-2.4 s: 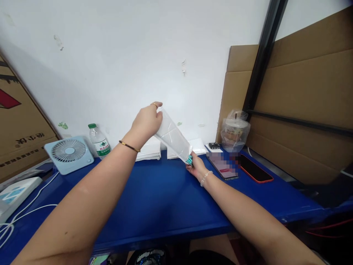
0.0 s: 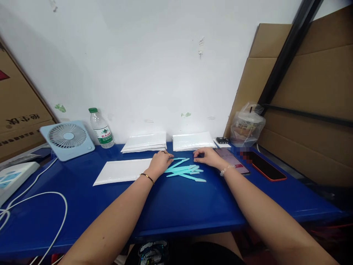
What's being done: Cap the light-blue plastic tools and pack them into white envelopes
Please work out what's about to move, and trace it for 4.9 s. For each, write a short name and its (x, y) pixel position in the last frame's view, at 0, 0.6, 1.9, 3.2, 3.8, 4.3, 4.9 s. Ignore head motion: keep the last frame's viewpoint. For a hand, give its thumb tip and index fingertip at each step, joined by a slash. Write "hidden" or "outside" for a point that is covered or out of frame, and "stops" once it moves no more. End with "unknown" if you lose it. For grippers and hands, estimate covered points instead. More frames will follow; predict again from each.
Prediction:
small clear plastic caps: hidden hidden hidden (197, 161) (198, 162) (194, 160) (195, 169)
left hand: (173, 159)/(174, 156) (174, 158)/(174, 160) (176, 164)/(176, 161) (185, 164)/(184, 162) (180, 164)/(180, 160) (185, 165)/(185, 160) (180, 164)/(180, 160)
right hand: (194, 160)/(194, 158) (191, 159)/(192, 159) (191, 170)/(193, 168) (195, 167)/(198, 166) (200, 162)/(202, 161) (199, 171)/(200, 170) (195, 175)/(197, 173)

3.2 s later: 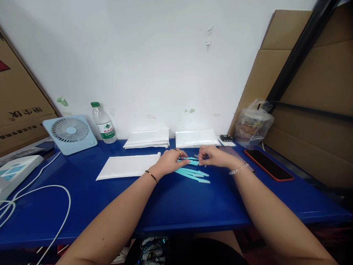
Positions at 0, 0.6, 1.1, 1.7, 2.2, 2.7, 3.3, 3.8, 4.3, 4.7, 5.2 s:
bunch of light-blue plastic tools: (190, 169) (188, 168) (187, 168) (188, 167) (188, 164) (187, 162) (188, 160) (187, 160) (190, 165) stops
small clear plastic caps: (201, 158) (202, 159) (198, 157) (199, 167) (201, 160) (202, 159) (202, 158) (203, 163) (199, 160) (204, 160) (205, 161)
left hand: (188, 161)/(187, 159) (183, 161)/(182, 157) (188, 162)/(188, 157) (183, 161)/(183, 157) (182, 159)/(181, 162) (192, 167)/(189, 170) (182, 158)/(181, 159) (184, 157)/(182, 159) (187, 171)/(187, 168) (184, 166)/(182, 166) (183, 161)/(181, 161)
right hand: (199, 164)/(201, 163) (204, 159)/(205, 158) (202, 168)/(203, 168) (199, 172)/(200, 170) (203, 160)/(204, 160) (200, 172)/(200, 173) (204, 144)/(206, 148) (196, 148)/(199, 152) (204, 168)/(202, 166) (202, 161)/(201, 162) (199, 160)/(198, 160)

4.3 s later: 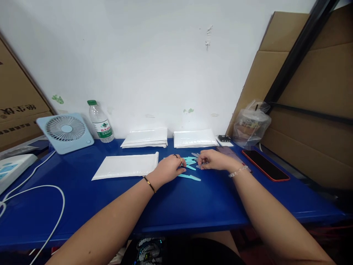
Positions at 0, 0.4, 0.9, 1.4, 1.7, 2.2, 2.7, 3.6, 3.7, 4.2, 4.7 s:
left hand: (185, 171)/(185, 168) (181, 166)/(180, 166) (181, 161)/(179, 161) (180, 163)/(179, 160) (177, 158)/(176, 161) (181, 158)/(180, 161) (178, 160)/(179, 158) (177, 156)/(177, 159) (177, 156)/(177, 159) (179, 160)/(179, 163) (178, 164)/(176, 164)
right hand: (202, 168)/(200, 166) (200, 161)/(199, 162) (197, 160)/(196, 160) (209, 165)/(208, 163) (204, 159)/(203, 159) (198, 159)/(197, 160) (209, 166)/(207, 162) (199, 159)/(196, 159) (199, 158)/(196, 158) (197, 159)/(193, 160) (204, 162)/(203, 162)

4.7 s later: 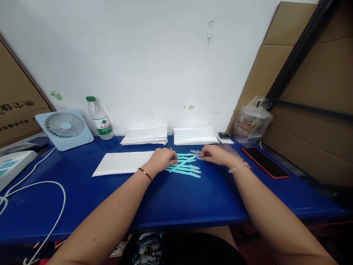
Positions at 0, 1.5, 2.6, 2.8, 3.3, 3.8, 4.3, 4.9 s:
left hand: (178, 161)/(176, 161) (178, 159)/(177, 162) (177, 158)/(176, 158) (175, 158)/(173, 159) (177, 159)/(175, 161) (175, 154)/(177, 152) (173, 148)/(173, 150) (174, 147)/(175, 151)
right hand: (204, 159)/(203, 159) (201, 162)/(199, 163) (202, 155)/(199, 154) (201, 157)/(200, 157) (194, 162)/(196, 161) (203, 150)/(201, 149) (203, 147)/(202, 147) (197, 144)/(196, 147)

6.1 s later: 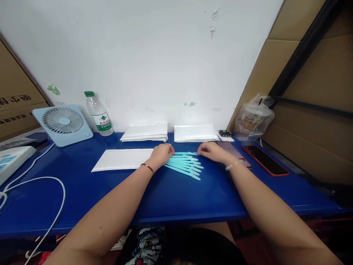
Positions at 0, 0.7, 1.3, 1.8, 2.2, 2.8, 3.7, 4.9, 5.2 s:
white padded envelope: (125, 159) (125, 159) (125, 159) (126, 161) (159, 156) (163, 149) (155, 142) (167, 150) (165, 142)
bunch of light-blue plastic tools: (184, 164) (185, 162) (194, 154) (201, 142) (200, 143) (203, 128) hidden hidden hidden
left hand: (173, 153)/(173, 154) (180, 168)/(180, 165) (204, 174)/(192, 174) (141, 172)/(149, 150) (172, 160)/(175, 147) (172, 157)/(177, 136) (169, 140)/(160, 120) (168, 137)/(170, 130) (168, 146)/(169, 132)
right hand: (199, 153)/(199, 155) (195, 167)/(190, 164) (185, 157)/(184, 157) (194, 136)/(192, 142) (198, 130)/(193, 141) (199, 118)/(196, 129) (154, 100)/(157, 105) (168, 119)/(171, 112) (174, 113)/(189, 120)

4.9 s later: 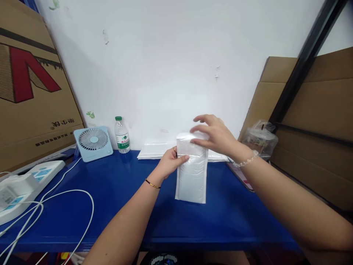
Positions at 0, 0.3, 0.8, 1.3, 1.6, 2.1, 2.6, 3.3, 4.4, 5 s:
white padded envelope: (192, 168) (188, 161) (205, 151) stops
white padded envelope: (157, 150) (157, 150) (157, 150) (159, 151) (170, 143) (173, 148) (172, 141) (147, 138) (145, 176) (143, 175)
bunch of light-blue plastic tools: hidden hidden hidden hidden hidden hidden (197, 164) (196, 171) (198, 178) (198, 179)
left hand: (190, 157)/(189, 150) (189, 164)/(187, 152) (163, 153)/(161, 154) (164, 154)/(163, 155) (165, 148)/(164, 148) (177, 139)/(168, 128) (177, 130)/(168, 123) (152, 128)/(151, 121) (166, 178)/(167, 169) (192, 165)/(191, 168)
right hand: (192, 143)/(193, 137) (195, 137)/(206, 143) (218, 148)/(220, 150) (176, 151)/(175, 150) (187, 140)/(185, 141) (193, 160)/(189, 160) (198, 156)/(200, 162) (206, 159)/(207, 168) (214, 170)/(213, 170) (208, 168)/(208, 169)

